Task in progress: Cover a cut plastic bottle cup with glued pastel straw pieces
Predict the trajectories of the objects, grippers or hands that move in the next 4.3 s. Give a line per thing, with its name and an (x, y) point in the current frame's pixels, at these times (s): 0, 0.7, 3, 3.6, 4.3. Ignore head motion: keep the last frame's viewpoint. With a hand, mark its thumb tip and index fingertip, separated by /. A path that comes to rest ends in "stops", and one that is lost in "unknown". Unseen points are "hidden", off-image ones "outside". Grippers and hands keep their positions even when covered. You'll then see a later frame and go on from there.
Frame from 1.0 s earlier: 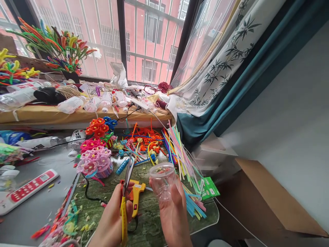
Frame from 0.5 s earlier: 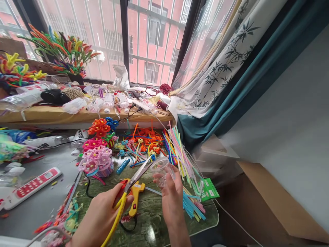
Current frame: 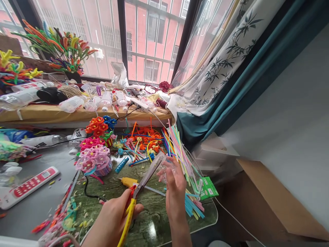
clear cut plastic bottle cup: (164, 168) (163, 168) (141, 180) (149, 163) (151, 161)
red and yellow handled scissors: (136, 193) (135, 195) (112, 218) (124, 191) (128, 190)
left hand: (141, 203)/(134, 210) (141, 204)/(133, 215) (113, 233)/(114, 240) (126, 205)/(125, 200) (133, 197)/(130, 205)
right hand: (168, 167)/(168, 158) (167, 168)/(167, 159) (141, 178)/(144, 171) (151, 163)/(153, 155) (153, 161)/(155, 153)

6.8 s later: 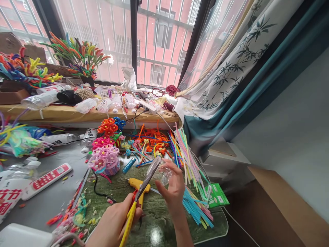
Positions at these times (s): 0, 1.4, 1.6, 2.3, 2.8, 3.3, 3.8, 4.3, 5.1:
red and yellow handled scissors: (136, 198) (133, 201) (133, 201) (136, 199) (135, 200) (136, 203) (135, 202) (136, 205) (139, 205)
left hand: (141, 206)/(137, 216) (141, 205)/(130, 223) (142, 205)/(131, 223) (138, 211)/(135, 214) (141, 206)/(131, 219) (143, 205)/(135, 223) (144, 206)/(134, 219) (145, 208)/(133, 225) (149, 207)/(137, 227)
right hand: (156, 181)/(166, 167) (160, 180)/(167, 168) (160, 179)/(168, 168) (166, 175)/(170, 161) (160, 180)/(168, 163) (162, 179)/(171, 162) (158, 183)/(166, 167) (162, 180)/(170, 168) (165, 179)/(167, 173)

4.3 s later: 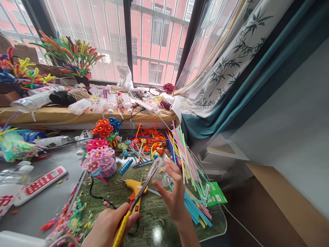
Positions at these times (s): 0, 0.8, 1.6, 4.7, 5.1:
clear cut plastic bottle cup: (162, 173) (163, 172) (160, 176) (155, 176) (153, 175)
right hand: (157, 181)/(165, 169) (161, 180)/(162, 175) (155, 189)/(169, 165) (157, 185)/(153, 182) (155, 185)/(155, 181)

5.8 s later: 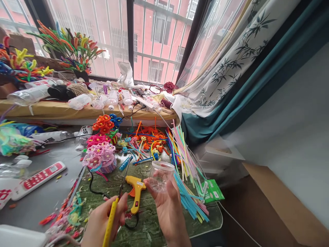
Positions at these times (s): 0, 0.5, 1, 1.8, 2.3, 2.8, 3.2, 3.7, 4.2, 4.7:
clear cut plastic bottle cup: (161, 176) (169, 184) (178, 185) (179, 185) (176, 190) (171, 190) (168, 196) (175, 190) (154, 184) (152, 173)
red and yellow handled scissors: (119, 196) (141, 208) (157, 215) (157, 220) stops
yellow hot glue gun: (137, 185) (137, 185) (137, 185) (137, 185) (137, 185) (137, 185) (137, 185) (130, 189) (118, 188) (118, 179)
right hand: (168, 180)/(163, 170) (183, 190)/(170, 171) (194, 188)/(174, 171) (188, 189)/(180, 177) (184, 194)/(177, 182) (170, 197)/(172, 184) (163, 205)/(173, 186) (169, 197)/(180, 183) (152, 193)/(157, 175) (150, 179)/(155, 163)

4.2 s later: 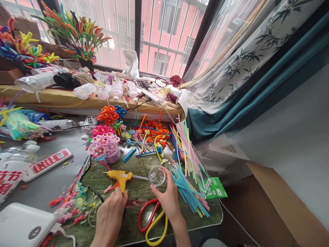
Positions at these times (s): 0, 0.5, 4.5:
clear cut plastic bottle cup: (157, 176) (155, 166) hidden
left hand: (123, 190)/(120, 197) (130, 180)/(131, 181) (62, 119)/(55, 121)
right hand: (154, 185)/(160, 168) (153, 172)/(158, 156) unknown

